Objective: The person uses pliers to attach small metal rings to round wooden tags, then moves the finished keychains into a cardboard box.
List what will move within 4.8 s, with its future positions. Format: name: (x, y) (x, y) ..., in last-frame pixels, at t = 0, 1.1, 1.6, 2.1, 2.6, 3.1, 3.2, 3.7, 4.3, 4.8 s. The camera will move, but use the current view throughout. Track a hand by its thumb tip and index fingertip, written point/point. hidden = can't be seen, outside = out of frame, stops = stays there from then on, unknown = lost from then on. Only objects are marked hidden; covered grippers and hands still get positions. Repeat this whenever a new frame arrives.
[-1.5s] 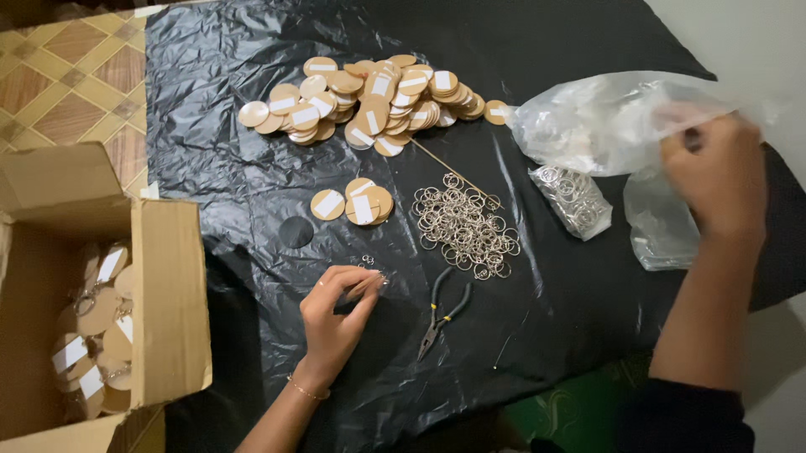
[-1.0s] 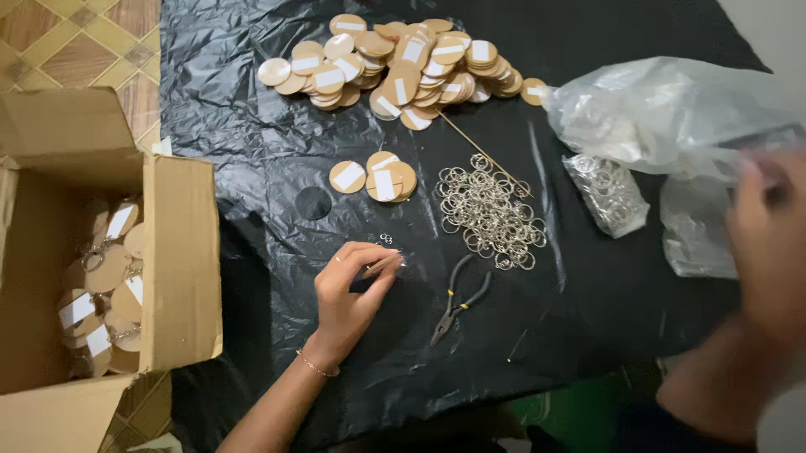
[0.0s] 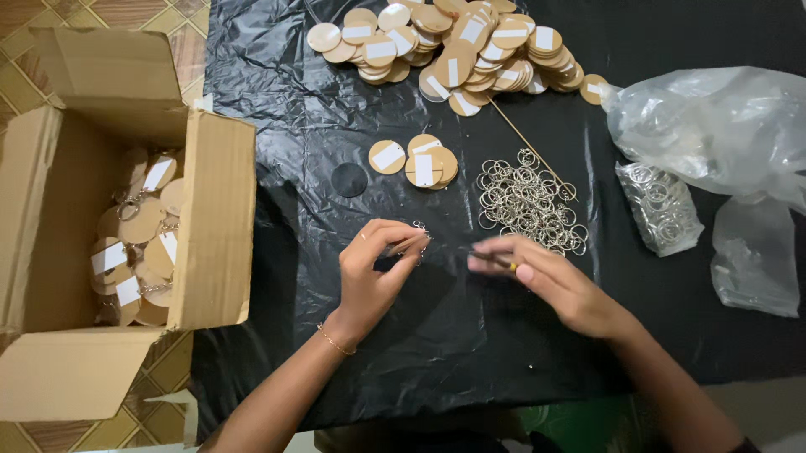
needle-nose pliers: (499, 262) (465, 243) (462, 245) (465, 245) (469, 250) (468, 248) (468, 248) (470, 246) (473, 241) (461, 249)
round tag keychain with ring: (403, 247) (406, 254) (407, 254) (409, 254) (411, 256) (407, 254) (406, 255) (410, 258) (362, 223) (135, 238)
left hand: (424, 241)/(422, 233) (423, 233)/(420, 229) (425, 237)/(423, 233) (427, 235)/(426, 233) (429, 237)/(427, 234) (424, 235)/(424, 234) (424, 236)/(422, 235) (425, 238)/(422, 238) (366, 209)/(358, 210) (92, 236)/(102, 225)
right hand: (516, 267)/(505, 288) (476, 262)/(465, 262) (476, 262)/(465, 264) (476, 259)/(475, 257) (480, 260)/(481, 257) (475, 264)/(474, 261) (476, 264)/(475, 261) (479, 261)/(481, 256) (495, 254)/(487, 278) (478, 260)/(474, 283)

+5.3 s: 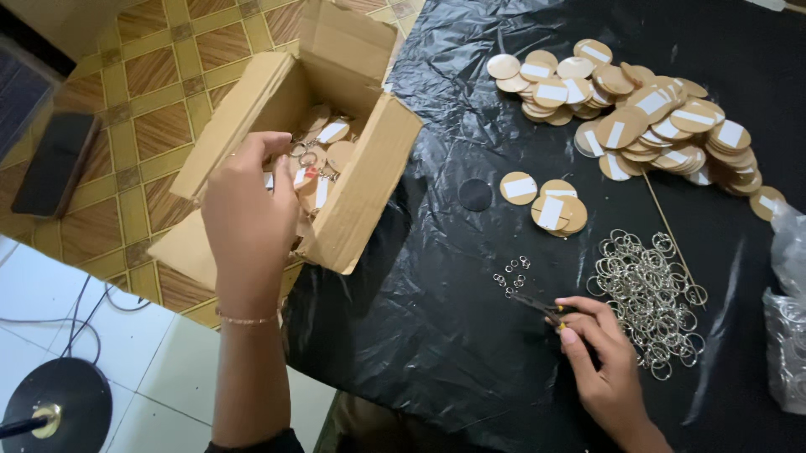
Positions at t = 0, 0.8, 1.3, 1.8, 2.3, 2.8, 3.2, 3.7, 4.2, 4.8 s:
needle-nose pliers: (553, 315) (528, 348) (541, 349) (555, 338) (600, 303) (600, 303) (600, 306) stops
metal key ring with chain: hidden hidden hidden (609, 257) (595, 302) (586, 315) (569, 302) (575, 302) (580, 314) (575, 318)
left hand: (282, 163)/(289, 143) (589, 285)/(590, 277) (634, 290)/(629, 287) (611, 255)/(613, 239) (577, 292)/(592, 295) (575, 316)/(594, 317) (559, 294)/(569, 283) (579, 323)/(582, 285) (571, 304)/(581, 296) (569, 307)/(572, 306)
right hand: (568, 330)/(551, 334) (538, 365)/(553, 375) (542, 369)/(557, 372) (576, 353)/(573, 365) (598, 320)/(577, 314) (580, 322)/(618, 348) (580, 323)/(574, 319) (571, 327)/(583, 327) (578, 326)/(581, 330) (569, 326)/(571, 322)

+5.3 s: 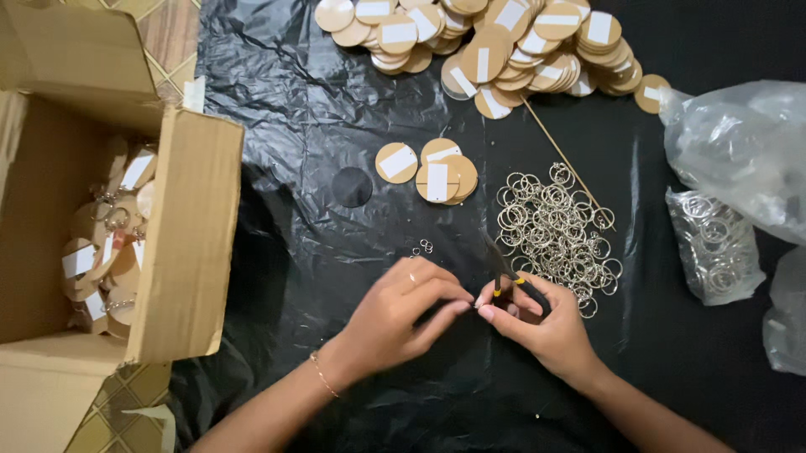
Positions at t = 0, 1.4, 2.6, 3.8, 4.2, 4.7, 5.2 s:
needle-nose pliers: (504, 273) (502, 269) (505, 279) (503, 285) (503, 292) (497, 303) (501, 299)
small metal jump ring: hidden hidden (471, 316) (469, 300) stops
left hand: (462, 302)/(464, 299) (417, 261)/(411, 257) (467, 319)/(466, 316) (460, 302)/(459, 290) stops
right hand: (483, 309)/(484, 305) (486, 305)/(531, 318) (478, 307)/(477, 300) (479, 304)/(479, 297) (482, 305)/(482, 304) (477, 305)/(494, 322) (479, 303)/(507, 331)

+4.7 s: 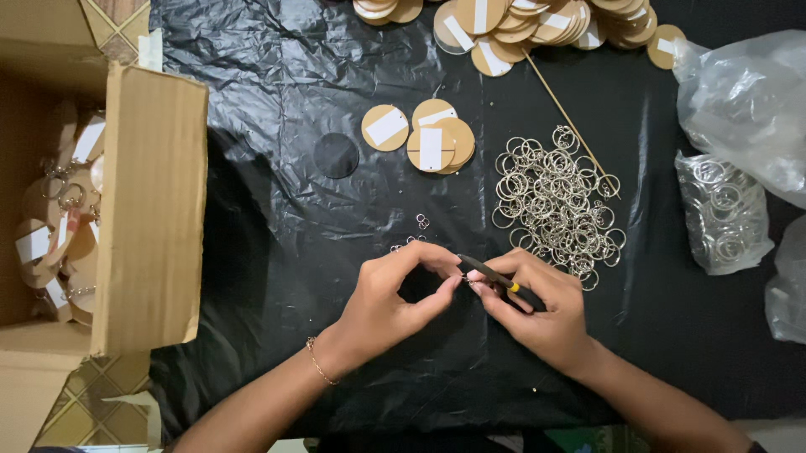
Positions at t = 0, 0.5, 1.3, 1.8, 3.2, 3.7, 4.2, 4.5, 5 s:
needle-nose pliers: (496, 279) (501, 276) (487, 291) (487, 292) (485, 279) (509, 258) (486, 247) (482, 251) (491, 243)
metal key ring with chain: (474, 281) (476, 282) hidden hidden (460, 281) (421, 248) (421, 240) (423, 246) (434, 232)
small metal jump ring: (463, 277) (466, 279) (445, 280) (446, 285) (458, 276) (425, 244) (422, 244) (427, 247) (441, 226)
left hand: (456, 282)/(457, 266) (457, 282)/(462, 269) (453, 286)/(457, 261) (449, 291)/(459, 259) (448, 282)/(450, 243) (420, 248)/(399, 221) (416, 247)/(400, 216) (418, 251)/(402, 217) (403, 203)/(416, 171)
right hand: (475, 283)/(494, 300) (478, 279)/(507, 309) (474, 281)/(501, 316) (474, 280)/(503, 313) (484, 289)/(501, 306) (538, 279)/(515, 305) (499, 272)/(494, 269) (496, 270)/(489, 269) (508, 262)/(499, 272)

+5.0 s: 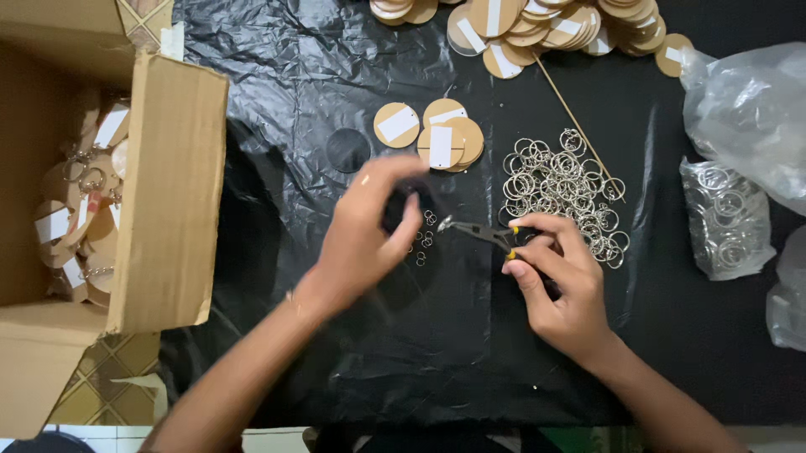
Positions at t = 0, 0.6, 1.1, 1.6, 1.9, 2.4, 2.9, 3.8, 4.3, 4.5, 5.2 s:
needle-nose pliers: (499, 238) (505, 236) (490, 244) (480, 253) (477, 260) (478, 266) (476, 273) (474, 280) stops
metal key ring with chain: (443, 225) (449, 224) (441, 238) (434, 236) (426, 252) (429, 259) (427, 271) (427, 280) (428, 284) (428, 283) (425, 275)
small metal jump ring: (450, 220) (454, 217) (442, 233) (435, 242) (429, 252) (430, 259) (428, 271) (427, 284) (428, 290) (428, 288) (426, 281)
round wooden tag with white label: (441, 146) (436, 187) (417, 235) (403, 233) (404, 240) (404, 247) (406, 256) (406, 264) stops
left hand: (415, 196)/(429, 164) (429, 185)/(437, 172) (426, 239)/(422, 204) (414, 236)/(425, 224) (431, 260)/(422, 235) (432, 267)/(421, 248) (433, 276)/(423, 266) (432, 289)/(422, 281) (433, 294)/(424, 288) (433, 291)/(424, 285) (430, 288)/(423, 281)
right hand: (515, 257)/(506, 266) (524, 255)/(521, 273) (512, 254)/(511, 277) (505, 258)/(512, 289) (503, 261)/(511, 294) (503, 264)/(513, 301) (501, 267)/(515, 305) (493, 268)/(511, 304) (498, 274)/(519, 311) (498, 272)/(521, 311) (497, 267)/(517, 308)

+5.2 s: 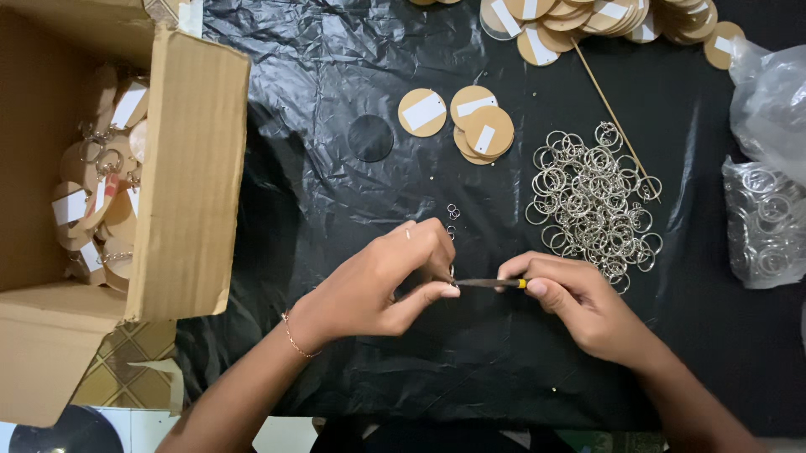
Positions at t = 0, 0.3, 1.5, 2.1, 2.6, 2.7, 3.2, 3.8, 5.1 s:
needle-nose pliers: (505, 283) (508, 268) (510, 264) (503, 278) (511, 268) (512, 268) (512, 263) (512, 264) (522, 260)
metal key ring with chain: (452, 276) (451, 257) (452, 247) (455, 251) (452, 252) (453, 253) (456, 251) (457, 251) (466, 255)
small metal jump ring: (453, 282) (452, 262) (452, 255) (455, 254) (453, 256) (454, 255) (459, 252) (459, 252) (467, 244)
round wooden tag with white label: (435, 269) (433, 255) (433, 253) (435, 255) (435, 256) (436, 256) (439, 253) (438, 254) (467, 254)
left hand: (458, 290)/(451, 283) (456, 272)/(447, 262) (455, 259)/(444, 254) (452, 260)/(441, 253) (453, 260)/(442, 253) (452, 259)/(442, 252) (452, 260)/(447, 251) (450, 257)/(449, 251) (459, 248)/(459, 250)
right hand: (528, 270)/(547, 314) (535, 270)/(544, 304) (536, 278)/(540, 296) (528, 294)/(513, 308) (531, 289)/(545, 304) (532, 287)/(544, 303) (532, 282)/(537, 297) (535, 286)/(538, 298) (538, 281)/(545, 289)

